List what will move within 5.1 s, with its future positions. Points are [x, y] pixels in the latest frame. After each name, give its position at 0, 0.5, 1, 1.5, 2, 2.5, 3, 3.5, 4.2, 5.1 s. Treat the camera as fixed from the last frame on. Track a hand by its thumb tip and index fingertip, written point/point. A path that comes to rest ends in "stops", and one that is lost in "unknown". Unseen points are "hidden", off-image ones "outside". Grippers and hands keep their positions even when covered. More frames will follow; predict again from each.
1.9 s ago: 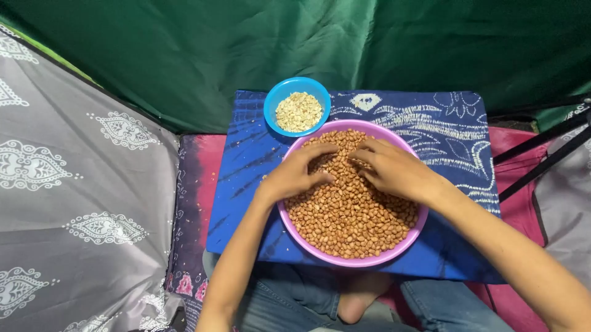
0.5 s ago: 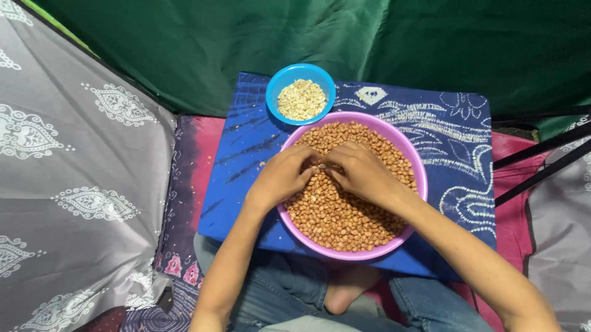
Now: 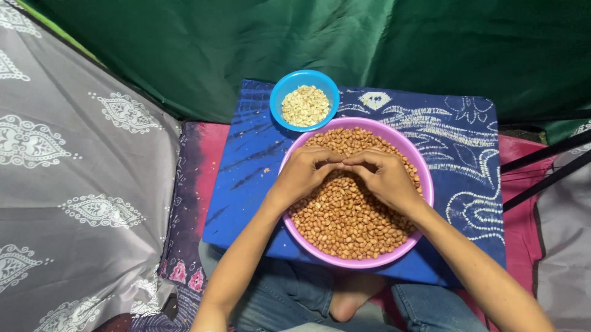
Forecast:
peanut: [341, 165] [352, 164] [355, 160] [354, 165] [352, 166] [351, 164] [354, 169] [353, 168] [349, 173] [347, 169]
left hand: [339, 167]/[342, 161] [349, 167]/[351, 162] [346, 163]/[351, 160] [347, 167]/[350, 162] [349, 168]/[347, 161] [345, 164]/[347, 161] [344, 168]/[351, 168] [343, 166]/[353, 169] [347, 171]/[351, 176] [343, 171]/[348, 169]
right hand: [350, 170]/[347, 166] [358, 166]/[356, 163] [359, 162]/[361, 150] [359, 168]/[364, 150] [359, 169]/[363, 150] [357, 168]/[355, 161] [358, 170]/[356, 169] stops

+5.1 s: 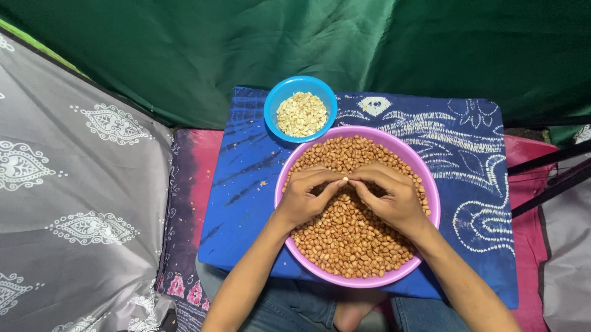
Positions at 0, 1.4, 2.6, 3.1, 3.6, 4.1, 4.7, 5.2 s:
right hand: [354, 182]/[351, 181] [353, 181]/[355, 161] [354, 180]/[358, 162] [350, 182]/[349, 167] [352, 180]/[355, 161] [352, 183]/[351, 168] [351, 184]/[349, 169] [354, 182]/[357, 164]

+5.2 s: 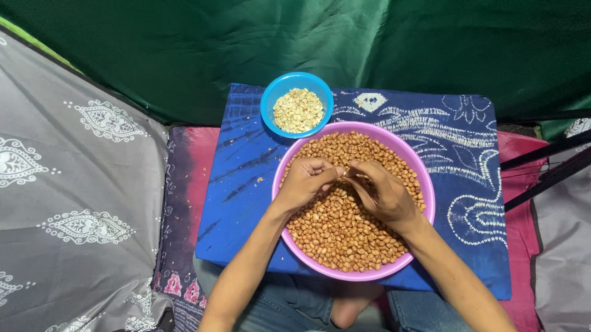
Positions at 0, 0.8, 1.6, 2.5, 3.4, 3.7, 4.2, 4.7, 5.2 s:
left hand: [339, 169]/[337, 177] [335, 170]/[333, 174] [341, 176]/[343, 164] [344, 179]/[345, 173] [347, 180]/[347, 176] [345, 178]/[345, 171] [339, 174]/[342, 173] stops
right hand: [350, 178]/[353, 160] [350, 181]/[350, 174] [346, 180]/[343, 166] [355, 178]/[354, 168] stops

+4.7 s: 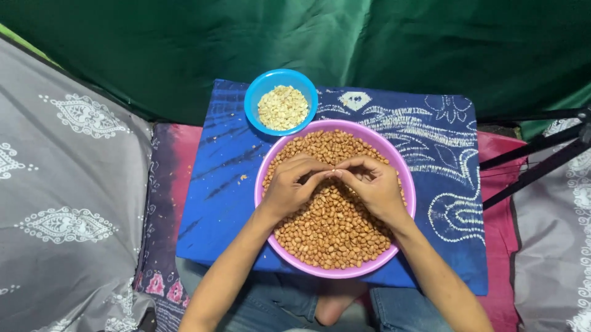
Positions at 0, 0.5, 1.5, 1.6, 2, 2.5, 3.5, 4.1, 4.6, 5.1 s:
left hand: [326, 171]/[331, 169] [325, 172]/[330, 168] [323, 178]/[325, 177] [323, 176]/[327, 178] [318, 169]/[319, 171] [297, 141]/[287, 147] [327, 204]/[332, 199] [322, 197]/[328, 191] [318, 173]/[328, 169] [324, 171]/[328, 162]
right hand: [339, 174]/[340, 165] [338, 175]/[339, 167] [334, 178]/[332, 167] [334, 178]/[332, 167] [332, 172]/[329, 160] [311, 122]/[307, 117] [361, 202]/[345, 191] [356, 195]/[344, 191] [346, 185]/[338, 177] [346, 179]/[335, 163]

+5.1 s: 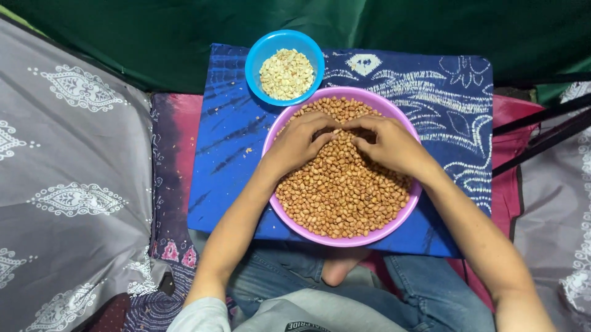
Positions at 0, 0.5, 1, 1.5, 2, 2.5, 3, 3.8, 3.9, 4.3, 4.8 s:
peanut: [336, 132] [336, 136] [336, 141] [338, 140] [340, 138] [341, 145] [339, 140] [339, 140] hidden hidden hidden
left hand: [334, 137]/[339, 128] [334, 139]/[338, 133] [337, 145]/[336, 135] [339, 153]/[342, 135] [340, 143]/[341, 137] [342, 142]/[337, 134] [340, 140]/[340, 132] [337, 139]/[335, 130] [334, 136]/[333, 128] [302, 138]/[307, 125] [322, 152]/[334, 130]
right hand: [357, 145]/[346, 128] [357, 150]/[343, 134] [341, 151]/[337, 137] [347, 144]/[344, 136] [343, 139]/[343, 130] [343, 154]/[338, 141] [342, 149]/[341, 135] [342, 145]/[341, 137] [347, 140]/[347, 134] [369, 146]/[351, 136] [360, 154]/[347, 127]

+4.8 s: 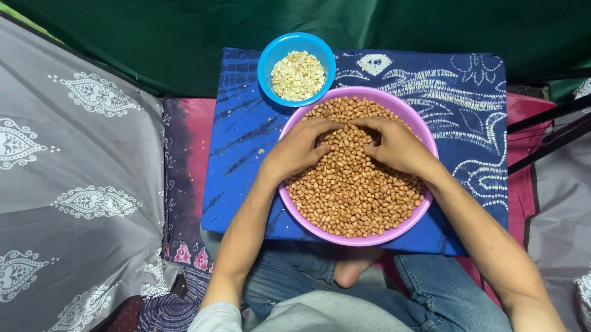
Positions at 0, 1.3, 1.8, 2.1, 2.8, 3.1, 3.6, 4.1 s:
left hand: [328, 148]/[340, 127] [346, 149]/[345, 140] [351, 159]/[339, 149] [349, 150]/[345, 140] [344, 133]/[344, 127] [347, 138]/[345, 135] [349, 140]/[342, 133] [349, 138]/[351, 131]
right hand: [367, 151]/[353, 123] [356, 149]/[349, 128] [351, 148]/[344, 143] [351, 143]/[351, 138] [348, 133]/[351, 134] [353, 136]/[357, 133] stops

